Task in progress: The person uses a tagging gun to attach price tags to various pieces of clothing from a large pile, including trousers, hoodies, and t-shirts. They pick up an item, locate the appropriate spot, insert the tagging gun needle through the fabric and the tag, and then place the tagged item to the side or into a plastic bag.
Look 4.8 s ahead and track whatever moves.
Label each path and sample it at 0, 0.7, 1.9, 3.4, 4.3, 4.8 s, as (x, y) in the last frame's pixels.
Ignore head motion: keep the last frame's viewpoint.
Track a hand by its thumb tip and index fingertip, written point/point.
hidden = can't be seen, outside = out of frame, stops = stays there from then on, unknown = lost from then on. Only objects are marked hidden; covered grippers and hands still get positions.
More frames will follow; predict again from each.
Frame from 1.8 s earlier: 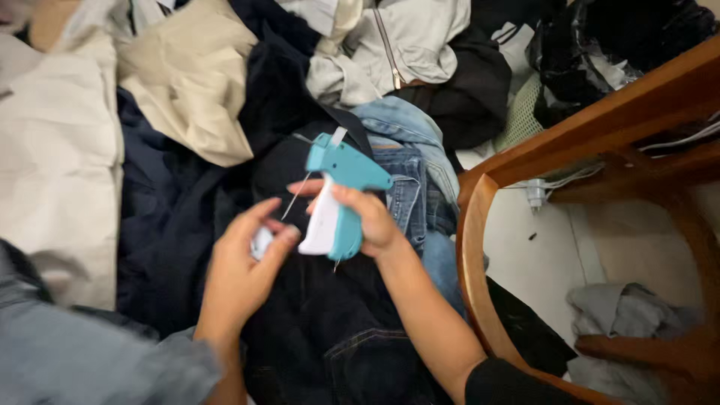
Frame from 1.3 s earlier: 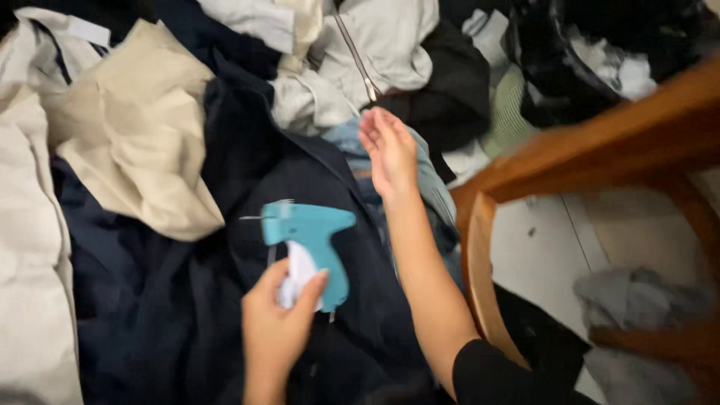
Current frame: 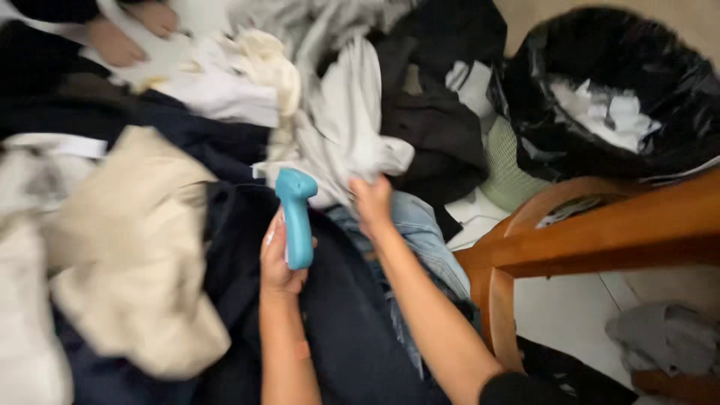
teal tagging gun: (296, 211) outside outside outside outside outside
stack of small white tags: (270, 237) outside outside outside outside outside
light grey hoodie with brown lining: (343, 129) outside outside outside outside (273, 404)
left hand: (281, 218)/(290, 202) outside outside outside outside outside
right hand: (350, 180)/(357, 165) outside outside outside outside outside

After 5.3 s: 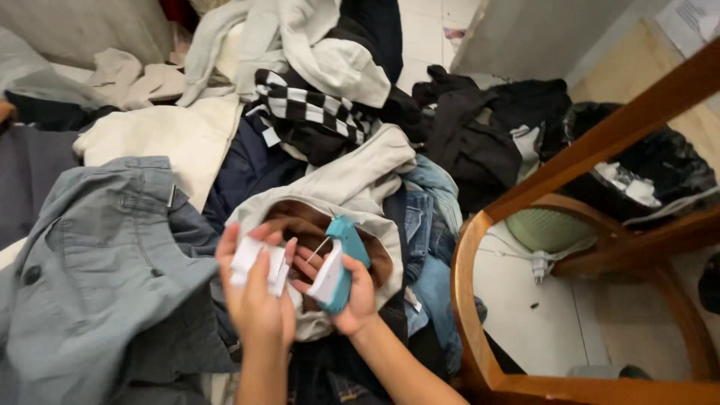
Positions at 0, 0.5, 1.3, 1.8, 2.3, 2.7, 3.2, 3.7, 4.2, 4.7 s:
teal tagging gun: (340, 261) (330, 282) (328, 283) (328, 284) (327, 285) (326, 292) (337, 290) (348, 291) (352, 293) (337, 292)
stack of small white tags: (259, 268) (269, 271) (266, 275) (269, 283) (273, 288) (277, 292) (292, 302) (249, 295) (230, 297) (265, 288)
light grey hoodie with brown lining: (332, 214) (332, 214) (332, 214) (332, 214) (332, 214) (332, 214) (332, 214) (332, 214) (317, 222) (318, 218)
single white price tag: hidden (272, 256) (280, 256) (283, 257) (288, 256) (292, 258) (310, 258) (326, 267) (329, 270) (311, 267)
left hand: (265, 253)/(235, 229) (276, 260)/(266, 249) (280, 266)/(267, 257) (286, 267)/(271, 262) (288, 269)/(283, 267) (289, 278)/(285, 267) (303, 289)/(310, 265) (259, 285)/(254, 266) (240, 279)/(230, 284) (262, 271)/(270, 259)
right hand: (340, 257)/(309, 252) (325, 293)/(311, 288) (319, 296)/(310, 286) (318, 295)/(307, 287) (318, 295)/(308, 288) (320, 300)/(311, 293) (334, 294)/(312, 292) (352, 304)/(324, 296) (358, 309)/(326, 299) (340, 299)/(315, 310)

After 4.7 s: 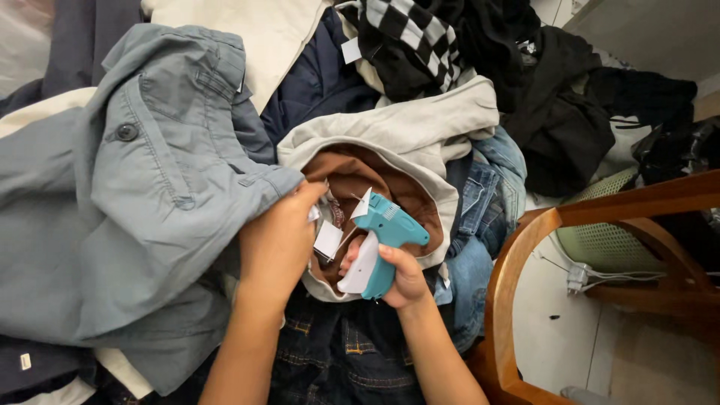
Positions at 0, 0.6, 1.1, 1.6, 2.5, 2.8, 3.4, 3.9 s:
teal tagging gun: (381, 239) (398, 245) (428, 269) (407, 246) (397, 220) (409, 203) (415, 213) (438, 250)
stack of small white tags: (313, 213) (321, 182) (337, 187) (365, 211) (320, 185) (316, 185) (344, 204) (327, 182)
light grey hoodie with brown lining: (382, 155) (395, 148) (407, 147) (402, 146) (395, 147) (400, 142) stops
single white price tag: (361, 205) (380, 207) (420, 232) (404, 209) (386, 178) (398, 161) (413, 171) (432, 209)
left hand: (314, 194)/(325, 184) (347, 179)/(331, 180) (361, 177)/(368, 157) (401, 215)/(407, 202) (334, 191)/(340, 182) (345, 188)/(346, 187) (356, 203)/(345, 199) (344, 174)/(342, 150)
right hand: (383, 247)/(354, 249) (396, 257)/(364, 228) (437, 282)/(401, 279) (414, 259)/(376, 250) (400, 229)/(374, 200) (409, 207)/(383, 178) (416, 220)/(396, 190) (443, 263)/(412, 226)

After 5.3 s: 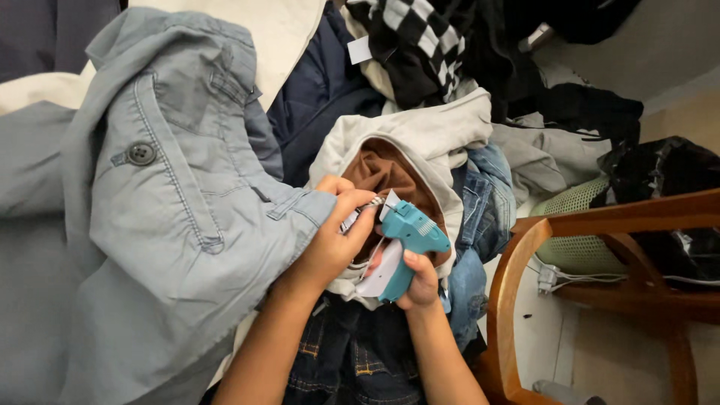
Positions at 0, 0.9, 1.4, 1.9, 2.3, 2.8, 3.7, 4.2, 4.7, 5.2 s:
teal tagging gun: (402, 245) (398, 246) (393, 245) (391, 248) (388, 246) (384, 234) (392, 248) (393, 243) (405, 273) (426, 242)
light grey hoodie with brown lining: (394, 152) (408, 152) (412, 155) (416, 163) (429, 160) (432, 155) (420, 166) (428, 162) (429, 163) (437, 170)
left hand: (372, 205)/(374, 198) (374, 210)/(376, 207) (370, 220)/(374, 205) (378, 224)/(381, 217) (370, 225)/(385, 208) (366, 214)/(378, 198) (363, 232)/(379, 220) (382, 218)/(384, 208) (370, 204)/(372, 196) (371, 204)/(366, 183)
right hand: (408, 256)/(378, 242) (405, 260)/(371, 237) (400, 258)/(368, 243) (397, 256)/(369, 247) (393, 252)/(365, 246) (387, 238)/(360, 234) (389, 237)/(370, 261) (393, 237)/(366, 249) (404, 265)/(375, 274) (421, 234)/(399, 238)

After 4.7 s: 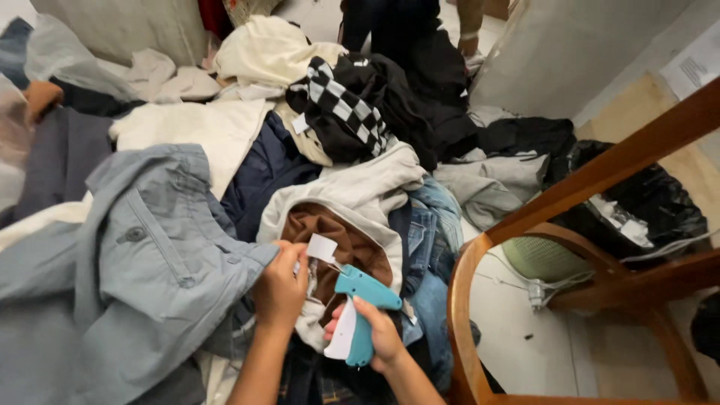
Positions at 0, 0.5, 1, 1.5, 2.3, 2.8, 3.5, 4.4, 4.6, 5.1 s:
teal tagging gun: (359, 308) (364, 275) (365, 261) (381, 273) (345, 255) (42, 353) (336, 217) (359, 141) (361, 163) (348, 308)
stack of small white tags: (297, 267) (285, 270) (275, 251) hidden hidden hidden (219, 212) (293, 189) (281, 186) (281, 213)
light grey hoodie with brown lining: (338, 211) (340, 215) (335, 221) (332, 254) (162, 370) outside outside stops
black hoodie with checkered hood: (366, 107) (366, 107) (366, 107) (366, 107) (366, 107) (366, 107) (366, 107) (364, 110) (354, 118) (365, 195)
left hand: (303, 253)/(305, 246) (301, 252)/(294, 237) (298, 241)/(270, 212) (274, 267)/(276, 260) outside outside (257, 189)/(245, 169) (308, 176)/(307, 178) (295, 170)/(298, 169) (309, 207)/(299, 185)
right hand: (355, 301)/(335, 315) (357, 269)/(342, 277) (339, 261)/(349, 259) (377, 272)/(361, 274) (333, 263)/(333, 218) (70, 288)/(10, 351) (340, 201)/(301, 206) (349, 122)/(355, 144) (360, 152)/(357, 162) (354, 310)/(335, 294)

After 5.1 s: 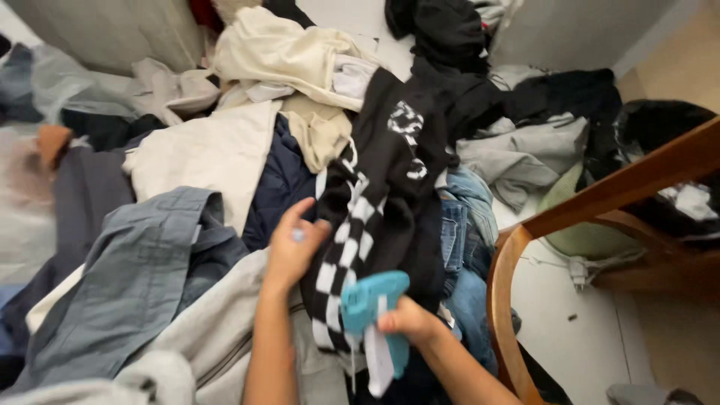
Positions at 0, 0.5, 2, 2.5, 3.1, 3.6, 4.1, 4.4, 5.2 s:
teal tagging gun: (377, 321) (434, 314) (379, 372) (345, 350) (359, 336) (422, 246) (392, 275) (371, 303) (352, 312)
stack of small white tags: (297, 234) hidden outside hidden hidden (261, 332) (181, 353) (127, 368) outside
black hoodie with checkered hood: (382, 202) (344, 243) (329, 322) (331, 285) (341, 270) (366, 255) (279, 279) (277, 306) (255, 336)
left hand: (325, 226)/(312, 201) (233, 288)/(250, 275) (268, 400)/(225, 374) outside/(310, 376) (312, 348)/(286, 315) (292, 311)/(281, 293) (111, 277)/(119, 252) (174, 333)/(120, 312) (186, 364)/(41, 343)
right hand: (382, 325)/(362, 305) (430, 323)/(422, 301) (375, 397)/(330, 343) (351, 345)/(294, 333) (365, 319)/(320, 323) (441, 236)/(386, 221) (400, 277)/(362, 239) (370, 302)/(330, 307) (318, 337)/(310, 302)

